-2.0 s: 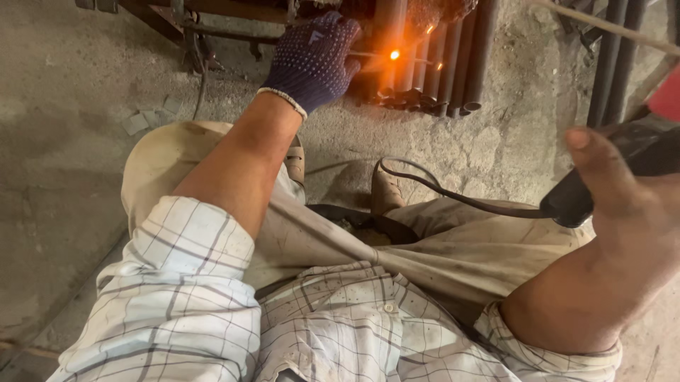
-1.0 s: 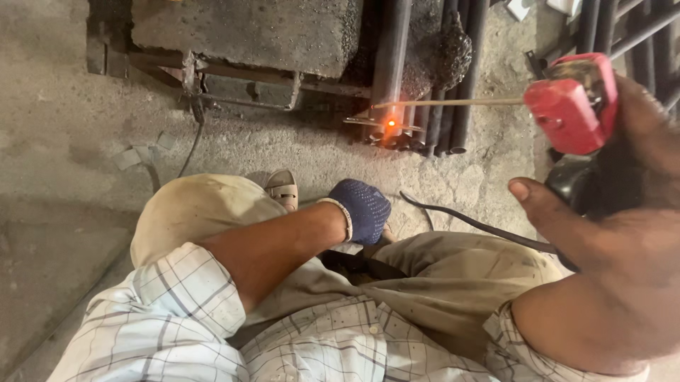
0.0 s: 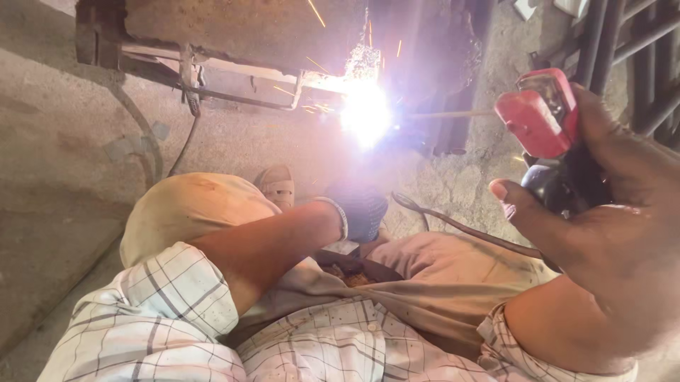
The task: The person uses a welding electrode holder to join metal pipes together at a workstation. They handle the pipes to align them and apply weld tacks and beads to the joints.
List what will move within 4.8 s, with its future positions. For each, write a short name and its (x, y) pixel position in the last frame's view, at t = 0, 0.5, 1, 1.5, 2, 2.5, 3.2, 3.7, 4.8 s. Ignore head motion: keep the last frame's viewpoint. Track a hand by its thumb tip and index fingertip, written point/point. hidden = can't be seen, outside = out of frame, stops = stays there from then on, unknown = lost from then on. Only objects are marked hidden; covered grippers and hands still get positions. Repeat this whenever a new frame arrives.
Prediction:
red and black welding electrode holder: (555, 159) (564, 158) (565, 155) (602, 159) (594, 166) (589, 170) (588, 170) (591, 172) (616, 169)
right hand: (499, 189)/(537, 102) (510, 192)/(542, 125) (518, 188)/(544, 137) (535, 189)/(590, 133) (535, 194)/(575, 155) (528, 193)/(587, 116) (533, 193)/(581, 117) (534, 190)/(576, 115) (561, 176)/(592, 172)

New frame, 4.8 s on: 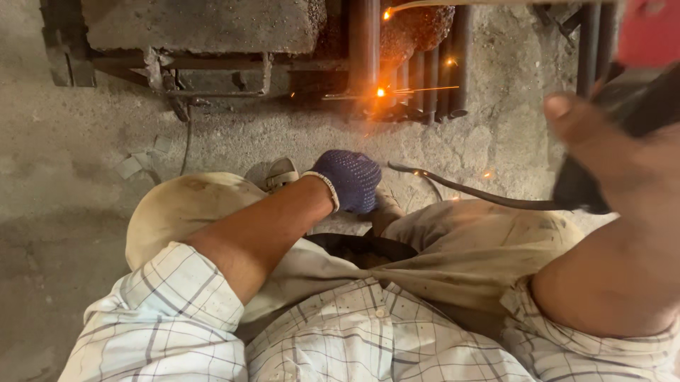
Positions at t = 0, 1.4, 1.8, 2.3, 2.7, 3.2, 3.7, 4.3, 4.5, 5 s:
red and black welding electrode holder: (627, 106) (471, 215) (478, 215) (477, 214) (476, 214) (474, 215) (603, 200) (608, 160) (605, 162) (592, 176)
steel pipe with welded end plate: (364, 48) (364, 48) (364, 48) (364, 48) (364, 48) (364, 48) (364, 48) (364, 48) outside outside
left hand: (359, 199)/(359, 188) (362, 191)/(361, 175) (362, 190)/(359, 176) (366, 187)/(360, 175) (365, 186)/(359, 174) (361, 185)/(355, 175) (386, 208)/(381, 183) outside outside outside
right hand: (563, 123)/(600, 114) (433, 214)/(483, 174) (437, 211)/(484, 172) (436, 212)/(486, 177) (438, 210)/(490, 171) (433, 211)/(489, 172) (673, 189)/(635, 170) (627, 142)/(603, 141) (621, 144)/(599, 145) (602, 160)/(586, 160)

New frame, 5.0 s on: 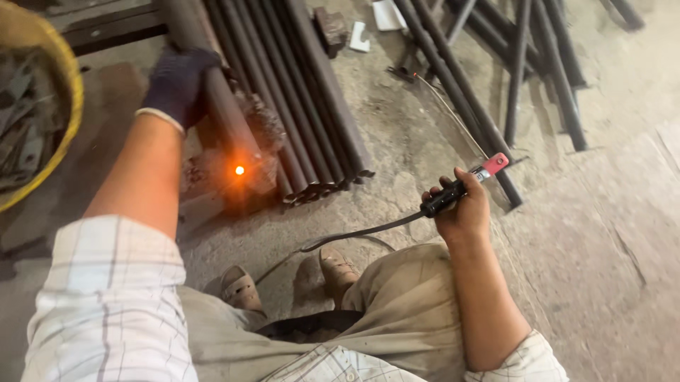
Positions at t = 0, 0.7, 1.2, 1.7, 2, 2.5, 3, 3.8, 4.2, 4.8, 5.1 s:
red and black welding electrode holder: (464, 186) (473, 201) (469, 184) (460, 169) (456, 163) (451, 171) (458, 181) (458, 179) (443, 170) (438, 161) (436, 159)
steel pipe with welded end plate: (209, 80) (454, 196) stops
plain steel pipe: hidden (335, 113) (335, 113) (335, 106) (323, 100) (274, 64) (244, 102) (214, 88) (234, 122) (246, 153) (248, 164)
left hand: (221, 76)/(214, 54) (389, 57)/(376, 73) (362, 182)/(351, 160) (378, 173)/(364, 159) (362, 160)/(357, 157) (296, 99)/(298, 103) (278, 211)/(276, 209) (278, 192)/(284, 197) (259, 174)/(270, 178) (251, 170)/(259, 169) (248, 173)/(257, 169)
right hand: (461, 173)/(456, 176) (474, 182)/(468, 192) (468, 171)/(462, 178) (461, 161)/(458, 160) (454, 156)/(453, 155) (445, 162)/(442, 165) (450, 170)/(449, 171) (442, 168)/(445, 168) (428, 161)/(430, 161) (423, 153)/(423, 151) (421, 151)/(422, 150)

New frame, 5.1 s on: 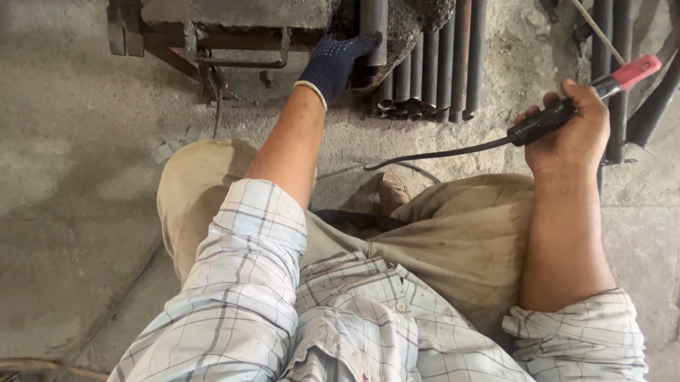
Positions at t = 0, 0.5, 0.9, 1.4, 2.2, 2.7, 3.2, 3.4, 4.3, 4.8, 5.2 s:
red and black welding electrode holder: (581, 102) (580, 101) (571, 105) (580, 102) (583, 104) (581, 121) (583, 133) (584, 128) (567, 130) (508, 123) (474, 149)
small flat metal plate: hidden hidden hidden hidden hidden hidden hidden hidden (349, 30) (371, 77) (367, 71)
left hand: (373, 36)/(375, 42) (366, 27)/(370, 32) (375, 58)/(353, 32) (364, 60)/(366, 47) outside unknown
right hand: (571, 86)/(568, 88) (570, 86)/(568, 90) (565, 89)/(561, 93) (574, 86)/(570, 90) (575, 88)/(570, 90) (575, 100)/(571, 104) (583, 117)/(578, 120) (579, 117)/(574, 119) (563, 116)/(564, 119) (461, 150)/(503, 125) (429, 182)/(484, 130)

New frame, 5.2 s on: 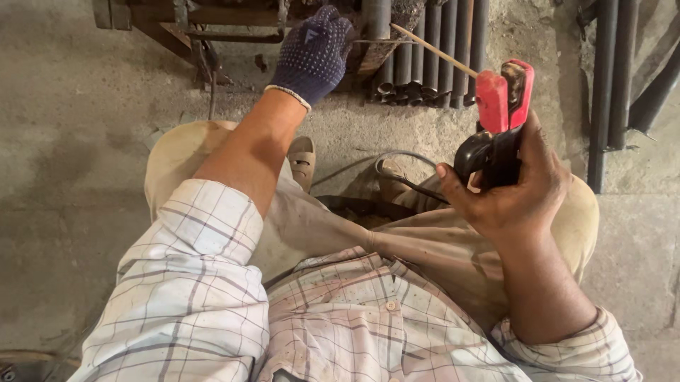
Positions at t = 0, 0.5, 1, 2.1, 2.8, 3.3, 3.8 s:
red and black welding electrode holder: (496, 127) (497, 129) (490, 133) (482, 134) (483, 135) (483, 133) (514, 129)
right hand: (445, 162)/(510, 106) (442, 166)/(505, 114) (438, 167)/(500, 113) (436, 168)/(497, 111) (439, 164)/(494, 107) (436, 165)/(484, 117) (450, 166)/(519, 115)

